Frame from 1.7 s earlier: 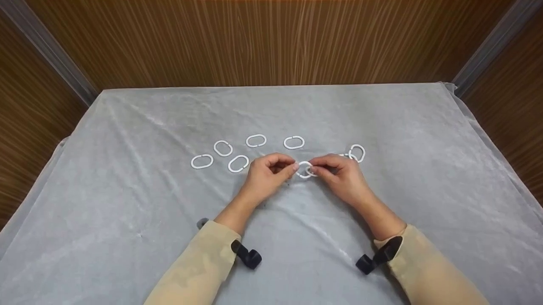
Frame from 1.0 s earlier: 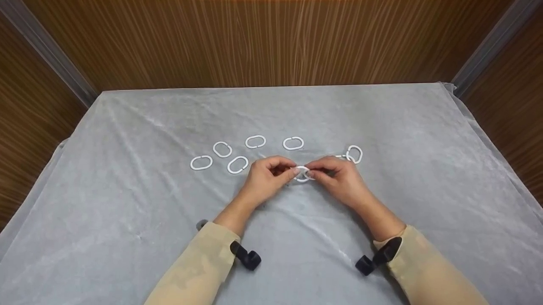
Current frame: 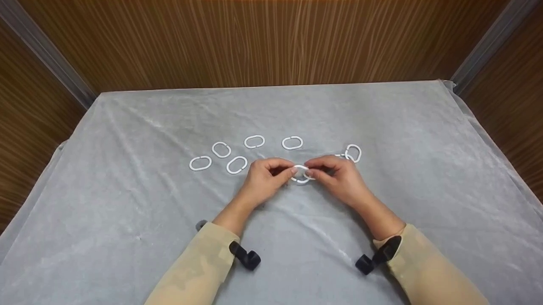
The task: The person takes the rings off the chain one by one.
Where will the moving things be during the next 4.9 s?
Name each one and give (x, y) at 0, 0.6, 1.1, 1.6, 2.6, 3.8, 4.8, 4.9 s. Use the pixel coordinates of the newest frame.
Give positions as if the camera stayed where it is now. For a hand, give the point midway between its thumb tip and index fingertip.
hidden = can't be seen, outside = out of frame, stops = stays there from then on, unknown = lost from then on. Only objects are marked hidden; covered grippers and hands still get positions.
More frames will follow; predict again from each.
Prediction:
white plastic oval ring: (300, 174) (297, 169) (294, 165) (291, 162) (291, 161) (291, 160) (296, 158) (297, 158)
chain of white plastic rings: (335, 161) (334, 161) (331, 160) (330, 159) (330, 159) (326, 158) stops
left hand: (301, 167) (297, 163) (293, 159) (291, 157) (291, 157) (290, 156) (294, 159) (294, 159)

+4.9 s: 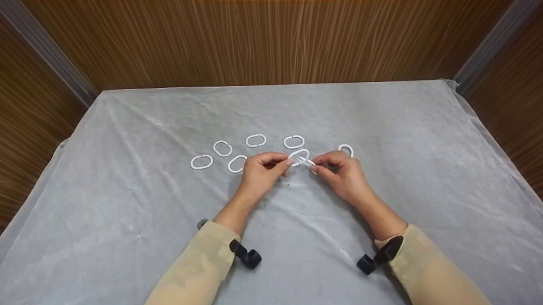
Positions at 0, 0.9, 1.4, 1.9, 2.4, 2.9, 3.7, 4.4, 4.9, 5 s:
left hand: (296, 159) (299, 163) (300, 165) (301, 165) (302, 167) (302, 167) (302, 167) (297, 162) (294, 159) (294, 158)

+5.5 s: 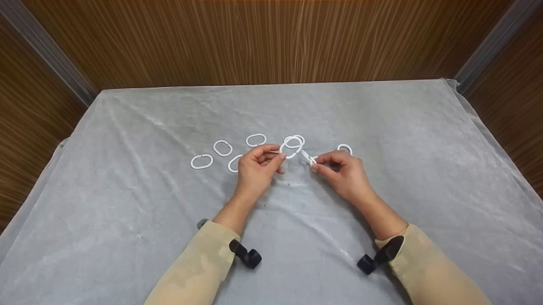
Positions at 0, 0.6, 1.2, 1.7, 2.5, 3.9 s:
white plastic oval ring: (291, 147) (287, 149) (286, 159) stops
chain of white plastic rings: (323, 158) (322, 156) (323, 156) (323, 156) (319, 161) (313, 166)
left hand: (288, 151) (285, 151) (287, 155) (286, 156) (295, 156) (300, 161)

